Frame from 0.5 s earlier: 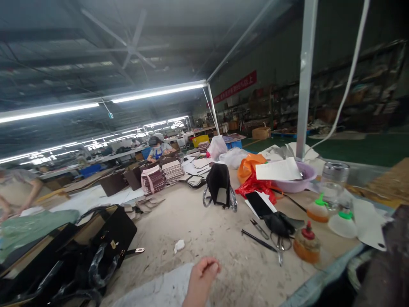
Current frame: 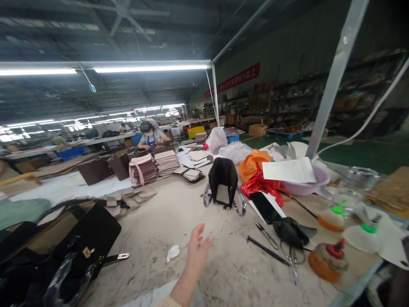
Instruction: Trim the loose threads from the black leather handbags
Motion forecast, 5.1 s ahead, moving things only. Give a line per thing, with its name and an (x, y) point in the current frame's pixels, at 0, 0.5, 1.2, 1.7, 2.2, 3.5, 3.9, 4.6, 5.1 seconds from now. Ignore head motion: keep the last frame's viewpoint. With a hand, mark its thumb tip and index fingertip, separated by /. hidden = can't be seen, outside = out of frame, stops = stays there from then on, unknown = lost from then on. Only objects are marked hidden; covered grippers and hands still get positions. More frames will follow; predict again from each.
black leather handbag with plastic-wrapped handles: (223, 181) (225, 179) hidden hidden outside outside outside outside outside
left hand: (211, 235)/(204, 226) (214, 193)/(214, 196) unknown

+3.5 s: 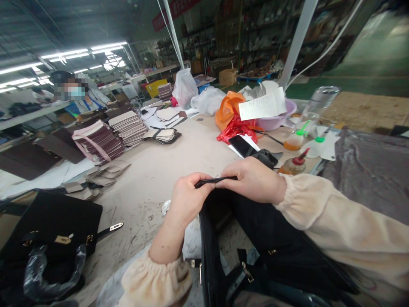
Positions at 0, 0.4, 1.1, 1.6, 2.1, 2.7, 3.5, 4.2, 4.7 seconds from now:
left hand: (213, 185)/(214, 183) (211, 187)/(213, 182) (210, 183)/(213, 180) (210, 182)/(214, 180) (210, 181)/(214, 181) (215, 184)/(215, 179) (213, 178)/(216, 180) (215, 180)/(216, 177) (215, 175)/(218, 177)
right hand: (217, 183)/(224, 186) (222, 187)/(224, 183) (211, 182)/(221, 184) (214, 182)/(221, 184) (213, 180)/(224, 185) (220, 182)/(228, 183) (222, 179)/(233, 183) (222, 176)/(231, 182) (224, 180)/(226, 179)

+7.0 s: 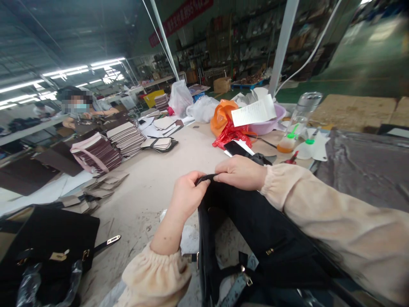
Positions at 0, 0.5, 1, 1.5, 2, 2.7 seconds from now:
black leather handbag with plastic-wrapped handles: (258, 244) (261, 244) (262, 245) (262, 246) (265, 250) (263, 252)
left hand: (209, 182)/(210, 181) (206, 180)/(209, 179) (203, 179)/(207, 179) (203, 178)/(207, 178) (213, 187)/(213, 183) (217, 180)/(215, 182)
right hand: (216, 177)/(225, 182) (217, 178)/(225, 183) (215, 181)/(218, 182) (210, 179)/(217, 181) (231, 190)/(222, 170) (308, 175)/(272, 176)

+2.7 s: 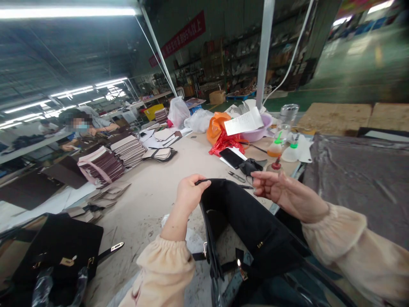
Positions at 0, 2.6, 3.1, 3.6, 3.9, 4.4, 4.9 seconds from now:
black leather handbag with plastic-wrapped handles: (251, 240) (228, 257) (231, 264) (236, 250) (236, 245) (227, 246) (224, 244)
right hand: (279, 172)/(254, 175) (340, 272)/(299, 242) outside/(288, 283) outside (300, 246)/(280, 246) (247, 222)/(243, 222) (244, 222)/(237, 218)

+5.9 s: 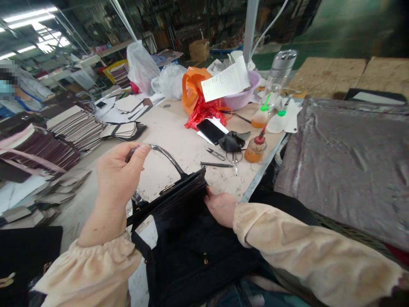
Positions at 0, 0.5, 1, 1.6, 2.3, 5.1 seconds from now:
right hand: (214, 204)/(209, 199) (212, 207)/(207, 200) (212, 205)/(206, 197) (210, 202)/(205, 196) (210, 206)/(203, 196) (206, 228)/(221, 238)

